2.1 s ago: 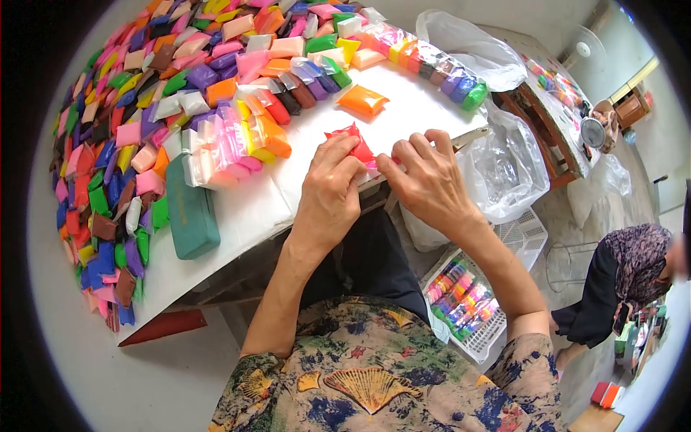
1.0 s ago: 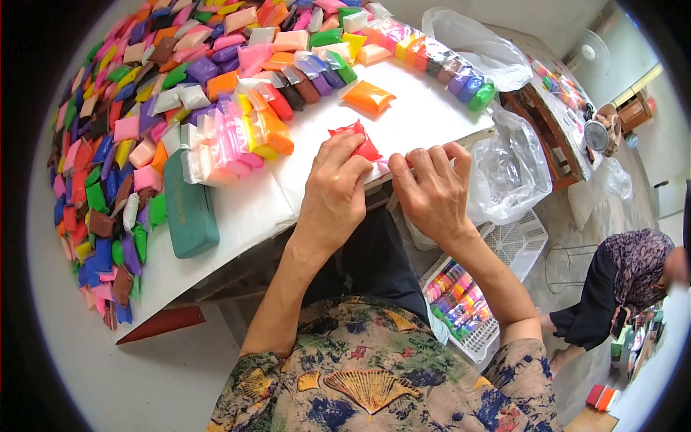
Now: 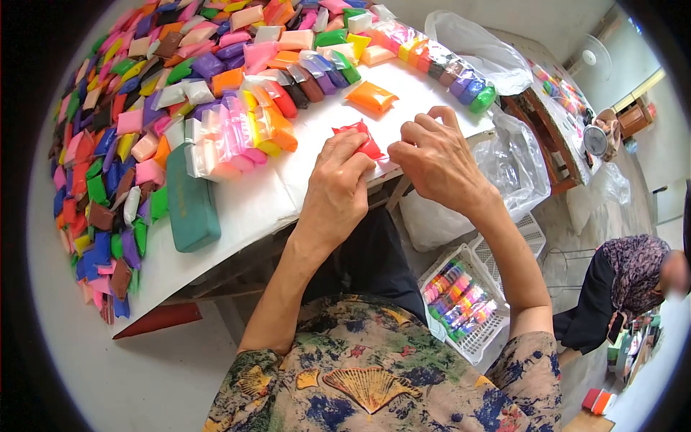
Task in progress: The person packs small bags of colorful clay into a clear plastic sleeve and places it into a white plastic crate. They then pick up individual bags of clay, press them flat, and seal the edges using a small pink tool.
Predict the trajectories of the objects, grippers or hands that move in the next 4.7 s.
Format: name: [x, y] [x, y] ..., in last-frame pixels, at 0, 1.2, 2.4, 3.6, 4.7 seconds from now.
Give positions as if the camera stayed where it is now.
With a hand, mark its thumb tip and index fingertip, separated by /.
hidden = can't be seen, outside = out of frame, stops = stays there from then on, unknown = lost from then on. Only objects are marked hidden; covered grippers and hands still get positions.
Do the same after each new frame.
red clay bag: [361, 141] [362, 141] [363, 142] [375, 155] [366, 153]
small pink tool: hidden hidden [413, 173] [392, 197] [401, 172]
left hand: [359, 170]/[368, 165] [361, 170]/[366, 163] [366, 160]/[361, 153] [345, 155]/[351, 151] [372, 170]/[371, 154]
right hand: [401, 158]/[404, 158] [402, 155]/[398, 153] [382, 164]/[384, 167] [371, 183]/[378, 161] [387, 167]/[393, 155]

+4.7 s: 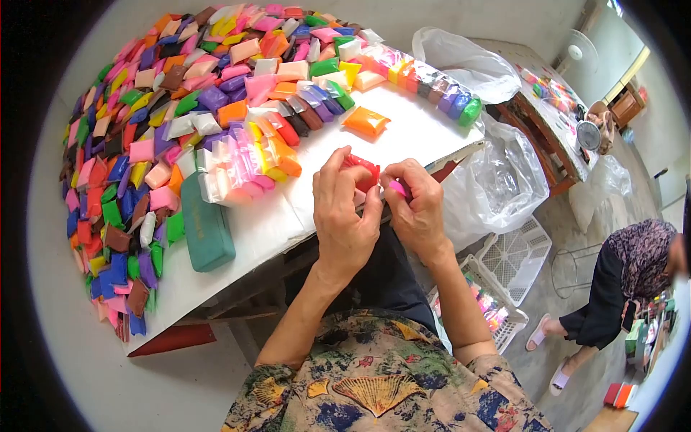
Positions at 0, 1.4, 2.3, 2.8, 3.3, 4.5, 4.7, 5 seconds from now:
small pink tool: [396, 188] [391, 219] [373, 238] [370, 236] [365, 238] [381, 221] [392, 212] [392, 197]
right hand: [383, 185]/[387, 173] [377, 202]/[381, 188] [373, 219]/[373, 192] [373, 221]/[373, 192] [371, 223]/[371, 190] [378, 216]/[380, 182] [382, 204]/[387, 174] [382, 187]/[389, 168]

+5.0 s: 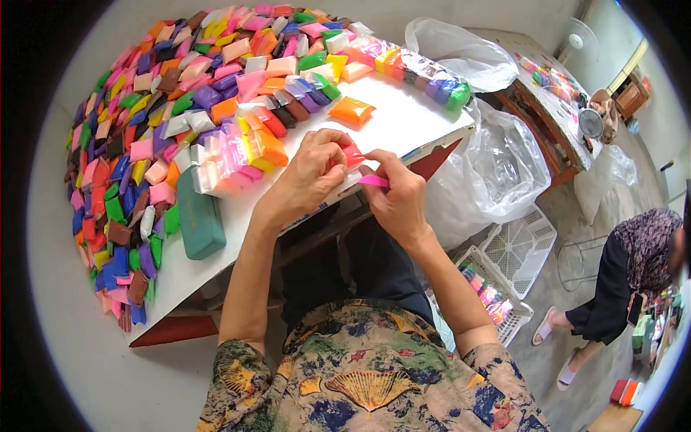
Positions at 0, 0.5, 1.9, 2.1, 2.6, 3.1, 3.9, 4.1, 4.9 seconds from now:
red clay bag: [351, 154] [350, 147] [333, 138] [335, 139] [341, 141] [342, 138] [342, 140] [340, 140] [335, 139]
small pink tool: [374, 181] [373, 169] [356, 158] [356, 159] [353, 160] [347, 168] [362, 163] stops
left hand: [343, 168]/[339, 169] [343, 163]/[342, 166] [325, 167]/[325, 169] [325, 164]/[324, 168] [323, 163]/[324, 170] [330, 161]/[329, 165] [334, 163]/[339, 169] stops
right hand: [364, 172]/[370, 153] [350, 164]/[352, 175] [339, 159]/[346, 164] [338, 160]/[346, 165] [339, 160]/[343, 163] [336, 169]/[342, 161] [355, 164]/[354, 158] [352, 167]/[354, 160] [345, 165]/[350, 162]

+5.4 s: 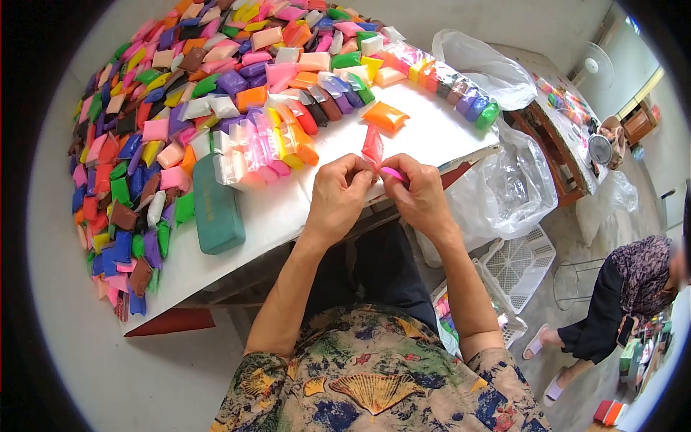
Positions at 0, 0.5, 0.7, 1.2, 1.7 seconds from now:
red clay bag: [373, 146] [375, 145] [376, 144] [381, 144] [388, 146]

